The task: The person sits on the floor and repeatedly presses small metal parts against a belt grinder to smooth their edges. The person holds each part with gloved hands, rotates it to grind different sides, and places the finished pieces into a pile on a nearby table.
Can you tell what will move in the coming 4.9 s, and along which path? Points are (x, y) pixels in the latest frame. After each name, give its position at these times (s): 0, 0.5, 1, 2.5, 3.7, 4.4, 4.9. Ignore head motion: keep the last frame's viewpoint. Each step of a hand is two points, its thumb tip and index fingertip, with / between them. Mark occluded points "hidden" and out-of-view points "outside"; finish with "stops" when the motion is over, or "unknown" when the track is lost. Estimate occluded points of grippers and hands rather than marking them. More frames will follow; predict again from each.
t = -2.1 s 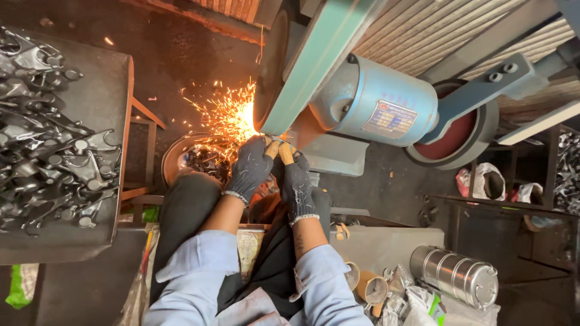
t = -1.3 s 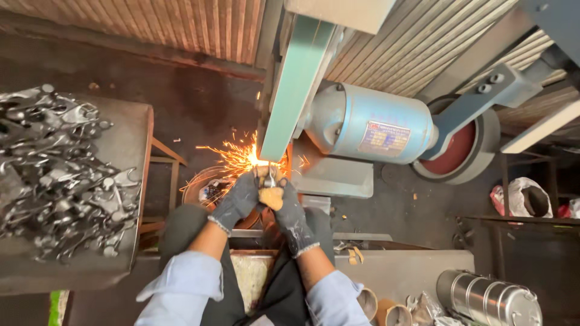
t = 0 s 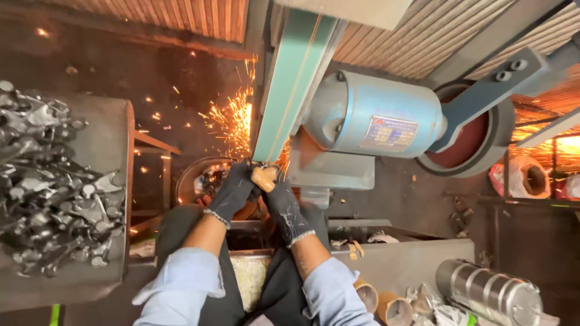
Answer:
forked metal part: (265, 168) (273, 185) (271, 159) hidden hidden hidden hidden
forked metal part: (102, 185) (102, 185) (102, 185) (246, 195) (270, 158) hidden hidden
left hand: (268, 170)/(271, 177) (274, 202)/(273, 181) (270, 166)/(264, 165) (248, 204)/(246, 211) (272, 157)/(271, 156) (291, 164)/(293, 175) unknown
right hand: (252, 171)/(252, 172) (276, 190)/(270, 188) (277, 164)/(271, 164) (261, 194)/(250, 191) (280, 158)/(278, 158) (289, 166)/(285, 162) unknown

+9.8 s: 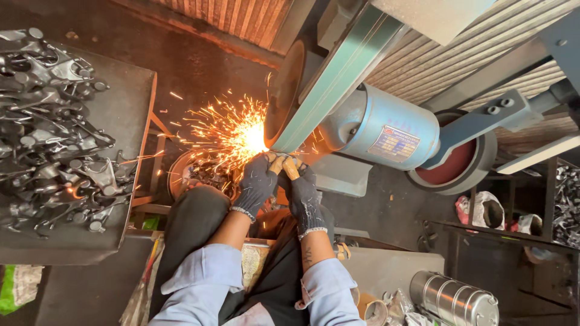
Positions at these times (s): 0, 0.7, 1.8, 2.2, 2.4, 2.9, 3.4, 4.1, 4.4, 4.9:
forked metal part: (282, 157) (280, 170) (278, 185) (279, 178) (272, 163) (278, 188) (269, 155) (292, 158) hidden hidden
forked metal part: hidden hidden hidden hidden hidden hidden hidden hidden (79, 114) (263, 203)
left hand: (281, 159)/(281, 158) (279, 183)/(273, 170) (275, 209)/(273, 168) (283, 199)/(287, 187) (275, 164)/(279, 171) (281, 215)/(290, 188) (266, 159)/(261, 156) (275, 173)/(269, 166) (112, 123)/(94, 118) (259, 219)/(253, 206)
right hand: (288, 163)/(285, 158) (279, 183)/(279, 170) (271, 202)/(271, 181) (278, 193)/(270, 174) (266, 171)/(264, 163) (294, 182)/(274, 175) (271, 157)/(265, 161) (295, 160)/(292, 155) (248, 202)/(249, 190) (271, 193)/(259, 190)

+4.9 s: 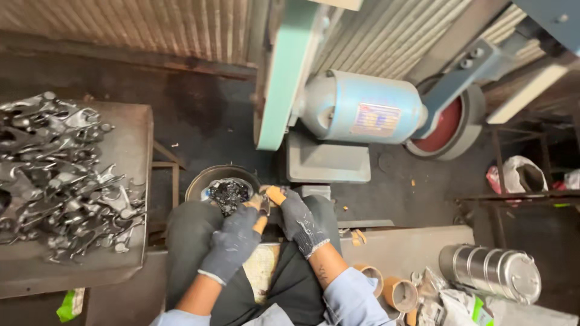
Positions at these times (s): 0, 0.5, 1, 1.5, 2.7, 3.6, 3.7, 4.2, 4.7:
forked metal part: (264, 201) (257, 160) (263, 159) (276, 160) (260, 158) (275, 160) (273, 159) (263, 159) (275, 158)
left hand: (263, 217)/(256, 206) (261, 176)/(253, 172) (260, 160)/(262, 163) (273, 160)/(273, 160) (256, 169)/(254, 163) (266, 169)/(275, 168) (266, 168)/(272, 166) (260, 158)/(262, 156) (270, 160)/(270, 157)
right hand: (269, 190)/(258, 190) (263, 160)/(252, 156) (265, 157)/(261, 162) (279, 160)/(278, 164) (261, 160)/(259, 160) (269, 166)/(269, 162) (264, 161)/(263, 164) (266, 162)/(263, 161) (279, 164)/(279, 161)

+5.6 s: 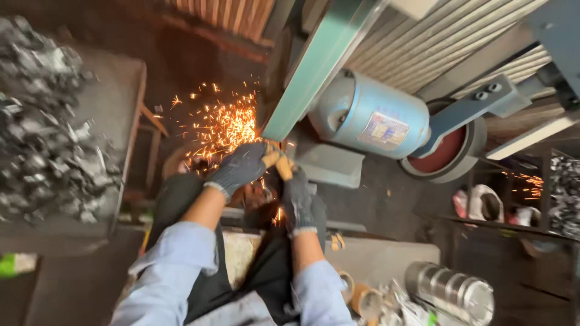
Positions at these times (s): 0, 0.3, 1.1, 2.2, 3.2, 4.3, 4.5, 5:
forked metal part: (277, 148) (261, 176) (266, 162) (265, 154) (252, 147) hidden hidden hidden
forked metal part: (89, 165) (89, 165) (89, 165) (89, 165) (89, 165) (90, 162) (141, 135) (257, 202)
left hand: (274, 156)/(272, 157) (257, 198)/(254, 179) (266, 155)/(275, 161) (258, 150)/(271, 156) (250, 149)/(247, 146) (84, 136)/(86, 128) (125, 139)/(125, 126) (245, 219)/(241, 194)
right hand: (288, 163)/(282, 156) (264, 188)/(261, 176) (258, 174)/(264, 151) (255, 165)/(253, 154) (256, 146)/(253, 147) (240, 196)/(241, 181) (210, 202)/(210, 190) (276, 197)/(267, 193)

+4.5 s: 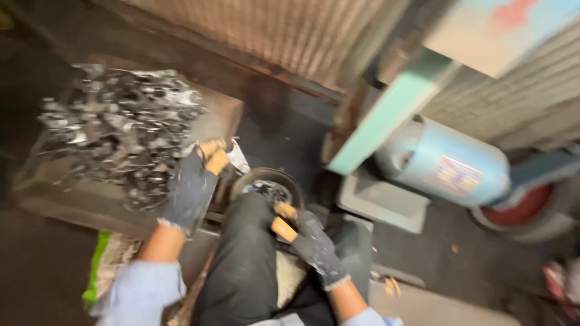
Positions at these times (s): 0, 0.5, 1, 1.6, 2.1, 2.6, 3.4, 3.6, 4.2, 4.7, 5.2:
forked metal part: (236, 158) (316, 229) hidden hidden hidden hidden hidden hidden hidden hidden hidden
forked metal part: hidden hidden hidden (196, 171) (307, 226) (320, 176) (331, 183) (334, 184) (341, 185) (332, 204) (325, 178)
left hand: (223, 159)/(224, 150) (305, 243)/(304, 219) (280, 212)/(269, 197) (201, 174)/(200, 166) (294, 224)/(297, 225) (317, 183)/(312, 179) (327, 181)/(328, 180) (331, 182)/(331, 183) (338, 186)/(336, 184) (326, 210)/(319, 200) (317, 188)/(320, 179)
right hand: (277, 222)/(277, 211) (335, 228)/(327, 223) (396, 313)/(410, 293) (390, 319)/(414, 289) (320, 238)/(316, 223) (323, 176)/(315, 178) (336, 188)/(331, 190) (338, 186)/(335, 192) (344, 193)/(340, 194) (336, 208)/(345, 194) (327, 180)/(321, 181)

